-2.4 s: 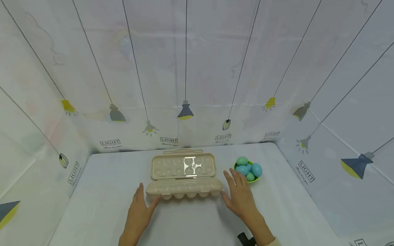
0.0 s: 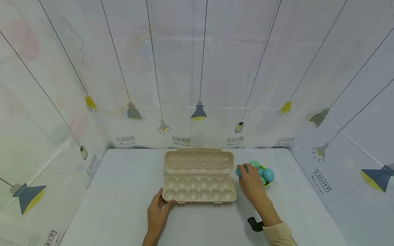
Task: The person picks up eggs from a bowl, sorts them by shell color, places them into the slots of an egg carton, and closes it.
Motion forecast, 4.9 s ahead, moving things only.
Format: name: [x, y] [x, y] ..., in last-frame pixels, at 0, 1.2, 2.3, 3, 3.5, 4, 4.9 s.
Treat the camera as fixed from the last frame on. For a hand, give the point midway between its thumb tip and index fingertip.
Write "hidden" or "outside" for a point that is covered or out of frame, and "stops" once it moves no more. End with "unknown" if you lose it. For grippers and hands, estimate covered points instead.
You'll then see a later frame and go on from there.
blue egg: [240, 172] [172, 181] stops
right hand: [243, 171] [177, 178] [176, 181] [196, 175] [226, 170] [256, 165] [271, 172]

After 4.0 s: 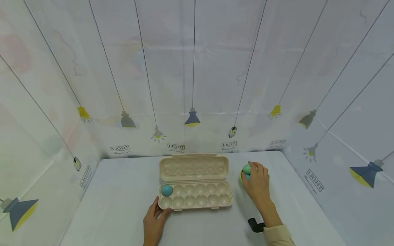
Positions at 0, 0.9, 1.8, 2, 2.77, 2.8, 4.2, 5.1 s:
blue egg: [262, 177] [262, 176] [259, 173] [255, 171] [215, 174] [214, 174] [177, 189] [177, 189]
right hand: [250, 167] [266, 174] [264, 171] [258, 167] [219, 171] [217, 171] [182, 187] [183, 186]

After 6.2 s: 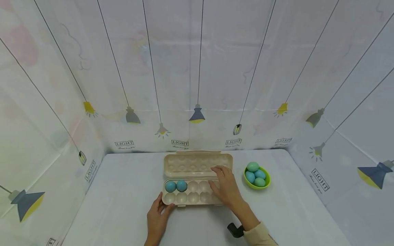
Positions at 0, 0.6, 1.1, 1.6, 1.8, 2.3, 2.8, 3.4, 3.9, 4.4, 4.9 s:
green egg: [252, 167] [252, 167] [252, 167] [250, 168] [250, 168] hidden hidden [245, 162] [224, 163] [201, 171] [181, 185]
right hand: [215, 173] [245, 166] [253, 165] [254, 167] [254, 166] [253, 166] [253, 165] [249, 160] [227, 161] [204, 169] [185, 182]

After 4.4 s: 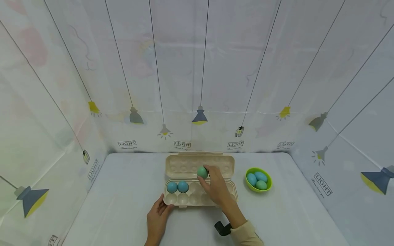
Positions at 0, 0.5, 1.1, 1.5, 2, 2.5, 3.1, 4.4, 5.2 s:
green egg: [203, 172] [183, 186] [171, 197] stops
right hand: [206, 170] [187, 183] [176, 194] [176, 196] [176, 196] [181, 192] [205, 179] [258, 178] [263, 182]

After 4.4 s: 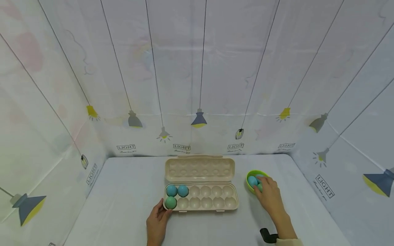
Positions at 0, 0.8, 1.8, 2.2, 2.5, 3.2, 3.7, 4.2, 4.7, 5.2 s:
green egg: [260, 187] [261, 187] [262, 186] [260, 179] [251, 179] [211, 188] [191, 193] [182, 199] [182, 200] [182, 203]
right hand: [259, 180] [264, 184] [264, 182] [263, 176] [253, 174] [212, 184] [193, 190] [186, 196] [185, 198] [189, 194]

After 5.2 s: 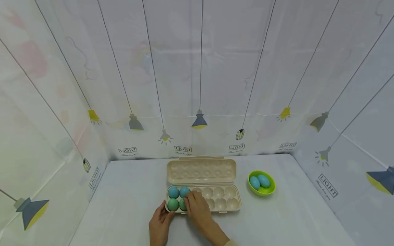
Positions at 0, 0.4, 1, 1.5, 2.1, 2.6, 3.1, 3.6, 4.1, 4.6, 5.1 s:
blue egg: [255, 182] [255, 182] [255, 182] [255, 182] [254, 181] [253, 180] [254, 180] [256, 177] [249, 173] [221, 179] [204, 183]
right hand: [190, 196] [202, 195] [232, 183] [253, 177] [258, 178] [256, 178] [257, 178] [260, 173] [251, 170] [225, 177] [208, 182]

